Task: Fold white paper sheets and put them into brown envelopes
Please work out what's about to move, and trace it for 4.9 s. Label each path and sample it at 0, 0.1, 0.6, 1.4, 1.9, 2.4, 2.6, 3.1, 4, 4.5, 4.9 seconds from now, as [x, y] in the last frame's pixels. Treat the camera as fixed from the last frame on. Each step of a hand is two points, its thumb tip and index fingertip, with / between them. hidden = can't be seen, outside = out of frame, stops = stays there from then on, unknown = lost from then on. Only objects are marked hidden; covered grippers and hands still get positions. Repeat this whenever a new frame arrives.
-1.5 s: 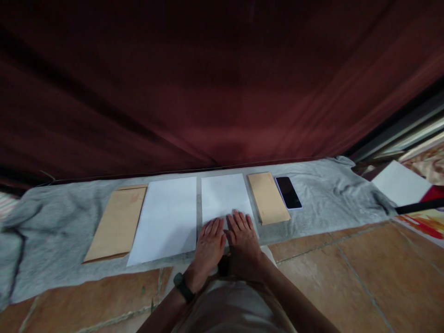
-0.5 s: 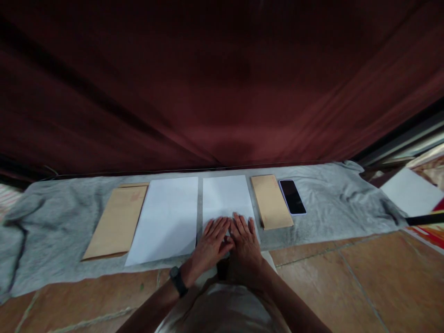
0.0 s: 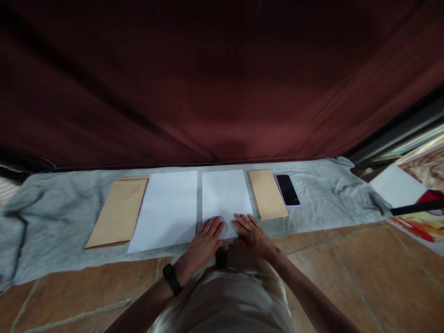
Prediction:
left hand: [219, 240]/[225, 226] [218, 239]/[225, 226] [211, 234]/[215, 235] [202, 208]/[198, 218] [203, 195]/[202, 199] [203, 201]/[201, 204] [205, 198]/[201, 202] [205, 193]/[201, 196] [202, 197]/[202, 200] [203, 198]/[201, 199] [203, 198]/[200, 197]
right hand: [238, 240]/[232, 224] [241, 240]/[233, 225] [251, 230]/[245, 226] [247, 210]/[244, 214] [245, 204]/[243, 210] [247, 206]/[248, 214] [247, 203]/[247, 212] [247, 201]/[246, 205] [246, 200]/[248, 201] [246, 198]/[248, 199] [245, 200]/[247, 195]

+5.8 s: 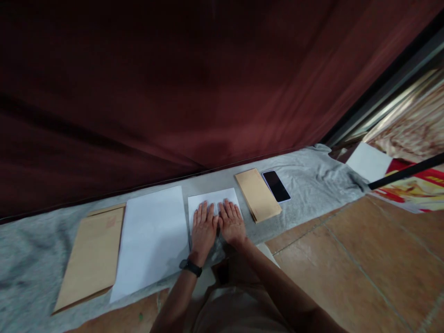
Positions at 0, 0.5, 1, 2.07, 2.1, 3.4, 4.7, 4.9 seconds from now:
left hand: [216, 218]/[214, 206] [213, 219]/[212, 207] [214, 214]/[208, 202] [214, 220]/[208, 207] [214, 220]/[208, 207] [218, 238]/[222, 223] [218, 237]/[224, 226] [218, 235]/[223, 227]
right hand: [220, 218]/[221, 205] [213, 207]/[214, 196] [222, 208]/[227, 194] [222, 197]/[220, 190] [222, 197]/[220, 190] [233, 208]/[234, 214] [211, 202]/[206, 193] [228, 224]/[221, 214]

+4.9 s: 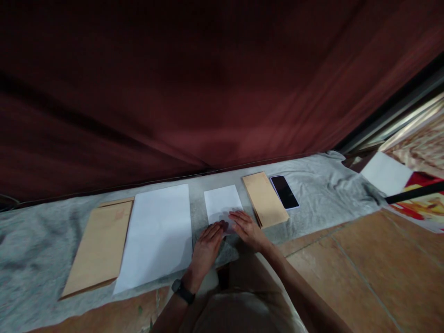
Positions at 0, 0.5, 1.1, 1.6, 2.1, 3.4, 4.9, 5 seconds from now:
white paper sheet: [223, 207] [226, 219] [227, 219] [224, 219] [223, 215] [223, 210] stops
left hand: [222, 238]/[227, 229] [222, 256]/[227, 245] [219, 244]/[225, 234] [212, 240]/[213, 241] [209, 229]/[210, 233] [207, 211]/[205, 212] [206, 210]/[202, 209] [207, 210]/[202, 209]
right hand: [233, 227]/[227, 217] [246, 241]/[238, 237] [244, 239]/[239, 237] [244, 235]/[239, 233] [241, 217]/[240, 221] [239, 207]/[242, 206] stops

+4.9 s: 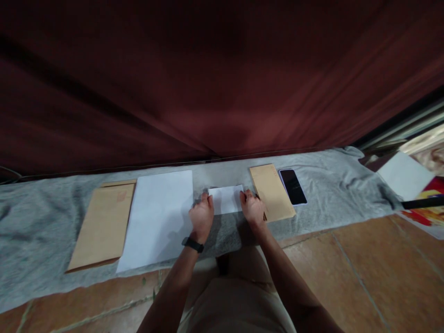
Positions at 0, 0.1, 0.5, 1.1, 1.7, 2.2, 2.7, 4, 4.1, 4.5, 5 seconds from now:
white paper sheet: [226, 200] [226, 200] [226, 200] [224, 198] [223, 198] [224, 196] [226, 198] [228, 197] [227, 198] [227, 197] [214, 193]
left hand: [210, 198]/[205, 197] [210, 199]/[205, 197] [210, 199]/[206, 197] [210, 198]/[205, 197] [211, 199]/[205, 199] [233, 213]/[227, 198] [223, 214]/[216, 200] [227, 211]/[218, 195] [230, 213]/[218, 195] [230, 214]/[219, 196] [210, 196]/[222, 195]
right hand: [242, 195]/[246, 196] [243, 195]/[246, 196] [243, 195]/[247, 195] [224, 207]/[227, 194] [224, 207]/[228, 193] [229, 210]/[227, 195] [234, 207]/[237, 193] [241, 202]/[244, 190] [243, 198]/[245, 189] [242, 197]/[239, 200] [242, 198]/[237, 197]

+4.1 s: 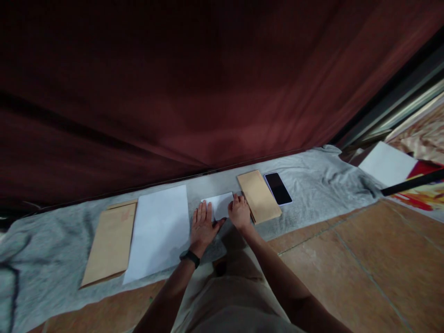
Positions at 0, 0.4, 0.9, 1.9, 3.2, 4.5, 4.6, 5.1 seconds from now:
white paper sheet: [219, 206] [218, 205] [204, 202] [217, 207] stops
left hand: [222, 220]/[210, 204] [221, 220]/[211, 205] [201, 206]/[212, 203] [221, 221]/[222, 209] [216, 221]/[212, 207] [226, 236]/[224, 223] stops
right hand: [233, 205]/[235, 195] [231, 203]/[229, 207] [229, 204]/[226, 204] [234, 211]/[233, 207] [226, 211]/[227, 199] [228, 217]/[224, 208] [224, 227]/[220, 217] [231, 208]/[227, 199]

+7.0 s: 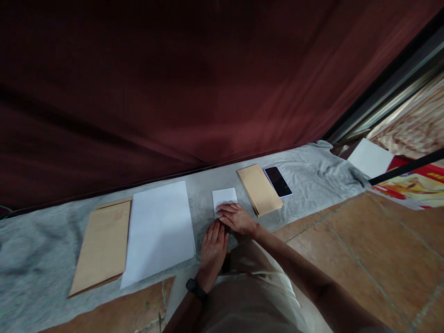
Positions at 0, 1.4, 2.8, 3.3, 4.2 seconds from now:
white paper sheet: [225, 203] [225, 199] [227, 205] [225, 204] [226, 211]
left hand: [224, 234]/[224, 225] [237, 211]/[238, 203] [219, 224]/[214, 210] [219, 221]/[219, 222] [216, 238]/[223, 233]
right hand: [221, 220]/[216, 216] [234, 223]/[230, 213] [226, 230]/[221, 219] [226, 212]/[223, 205] [240, 215]/[240, 213]

